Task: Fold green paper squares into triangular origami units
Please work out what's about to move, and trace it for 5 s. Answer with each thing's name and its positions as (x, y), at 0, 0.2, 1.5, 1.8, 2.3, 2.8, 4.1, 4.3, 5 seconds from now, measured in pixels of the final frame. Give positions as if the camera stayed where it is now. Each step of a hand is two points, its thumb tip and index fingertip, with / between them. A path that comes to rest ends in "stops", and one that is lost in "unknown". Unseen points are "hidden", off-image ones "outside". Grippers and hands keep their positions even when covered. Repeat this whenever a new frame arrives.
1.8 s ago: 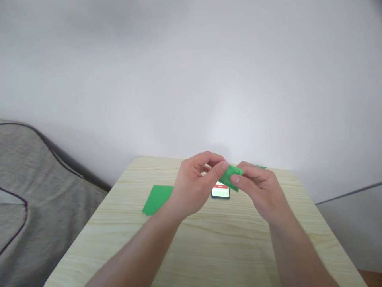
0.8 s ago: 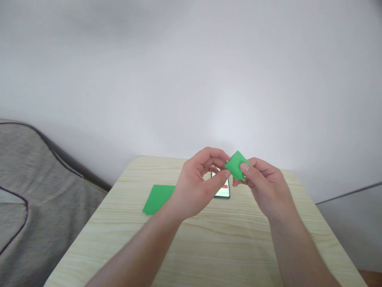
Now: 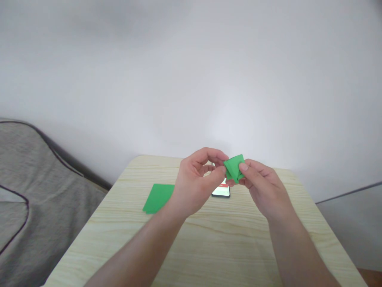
green paper being folded: (234, 168) (233, 168) (227, 180) (227, 183) (228, 184) (232, 187) (239, 175) (235, 174) (228, 175)
left hand: (226, 167)/(228, 161) (225, 165)/(227, 160) (230, 173)/(232, 175) (230, 174)/(231, 177) (232, 178)/(234, 180) (234, 180)/(238, 182) (236, 173)/(234, 163) (233, 169)/(232, 169) (229, 174)/(229, 177)
right hand: (240, 166)/(233, 174) (240, 165)/(232, 176) (239, 174)/(234, 174) (240, 179)/(233, 176) (242, 181)/(236, 178) (244, 182)/(238, 181) (247, 169)/(242, 175) (243, 172)/(239, 177) (240, 174)/(234, 176)

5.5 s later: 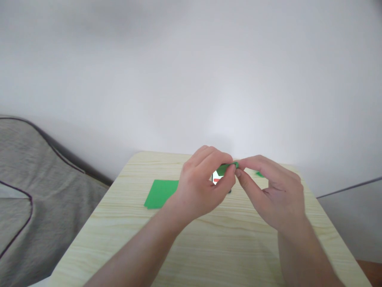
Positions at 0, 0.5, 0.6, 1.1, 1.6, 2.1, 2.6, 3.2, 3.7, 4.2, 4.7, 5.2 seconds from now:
green paper being folded: (227, 169) (240, 168) (241, 169) (239, 171) (240, 169) (237, 173) (237, 165) (237, 163) (236, 166) (250, 185) (246, 255) (236, 250)
left hand: (231, 169)/(235, 169) (236, 172)/(244, 167) (236, 173)/(245, 167) (236, 171)/(238, 171) (241, 174)/(234, 171) (237, 168)/(231, 168) (241, 168)/(237, 179) (244, 170)/(231, 179) (248, 175)/(234, 184) (254, 186)/(238, 198) (253, 266)/(245, 265) (235, 248)/(231, 251)
right hand: (241, 172)/(235, 168) (248, 177)/(247, 172) (247, 177)/(247, 171) (245, 171)/(246, 163) (247, 169)/(247, 157) (250, 169)/(248, 173) (249, 164)/(246, 173) (243, 164)/(241, 178) (246, 169)/(241, 183) (259, 195)/(245, 200) (252, 258)/(248, 257) (242, 255)/(238, 253)

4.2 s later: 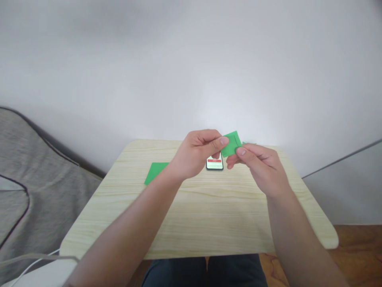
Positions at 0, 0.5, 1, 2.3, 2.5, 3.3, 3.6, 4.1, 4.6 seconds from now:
green paper being folded: (231, 143) (229, 196) (223, 202) (214, 184) stops
left hand: (233, 139)/(223, 156) (233, 198)/(229, 204) (222, 199)/(219, 203) (214, 186)/(213, 189) stops
right hand: (238, 150)/(229, 159) (234, 198)/(232, 202) (228, 204)/(226, 206) (258, 147)/(254, 148) (258, 146)/(254, 145) (261, 154)/(257, 155) (263, 154)/(258, 153) (255, 148)/(253, 146) (251, 147)/(250, 148)

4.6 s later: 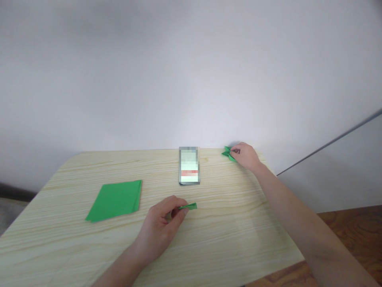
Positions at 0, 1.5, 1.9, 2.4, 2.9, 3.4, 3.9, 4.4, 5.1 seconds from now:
green paper being folded: (188, 206) (188, 206) (188, 206) (188, 207) (189, 203) (192, 211) (186, 230) (188, 244) (188, 243)
left hand: (187, 209)/(187, 210) (186, 210)/(187, 210) (186, 208)/(187, 210) (186, 209)/(187, 210) (186, 207)/(187, 207) (185, 214)/(188, 214) (176, 234)/(181, 234) (179, 255)/(184, 250) (180, 246)/(180, 246)
right hand: (232, 152)/(231, 153) (242, 152)/(240, 152) (241, 164)/(238, 163) (241, 160)/(237, 159) (209, 197)/(207, 184) (199, 215)/(198, 217) (198, 231)/(193, 231) (198, 249)/(191, 245) (199, 242)/(198, 241)

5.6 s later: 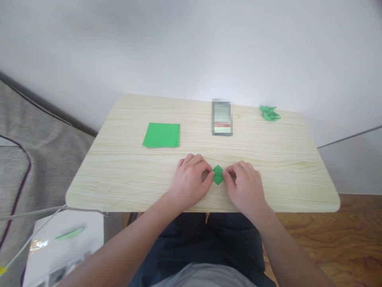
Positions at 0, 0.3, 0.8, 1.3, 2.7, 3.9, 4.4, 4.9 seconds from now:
green paper being folded: (218, 175) (218, 175) (218, 174) (218, 174) (218, 175) (217, 175) (215, 202) (221, 194)
left hand: (212, 172)/(210, 174) (212, 171)/(211, 174) (212, 171)/(210, 173) (212, 171)/(210, 173) (211, 172)/(219, 169) (211, 178)/(216, 174) (208, 212)/(218, 201) (214, 196)/(218, 195)
right hand: (225, 172)/(227, 176) (224, 172)/(226, 176) (227, 173)/(227, 176) (225, 171)/(227, 175) (226, 172)/(226, 173) (225, 175)/(222, 172) (223, 214)/(216, 198) (229, 196)/(221, 193)

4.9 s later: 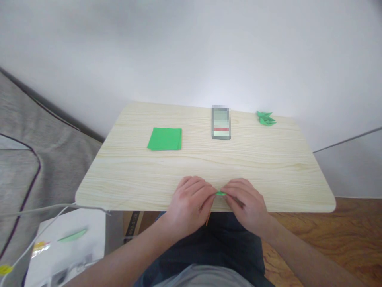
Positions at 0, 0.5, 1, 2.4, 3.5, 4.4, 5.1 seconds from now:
green paper being folded: (220, 194) (217, 137) (215, 140) stops
left hand: (213, 195)/(218, 195) (216, 139)/(216, 141) (215, 140)/(214, 142) (213, 141)/(214, 141) (217, 143)/(216, 141) (213, 138)/(215, 141) (219, 142)/(219, 143)
right hand: (228, 195)/(220, 192) (217, 140)/(218, 142) (220, 141)/(220, 143) (225, 141)/(225, 140) (222, 143)/(220, 140) stops

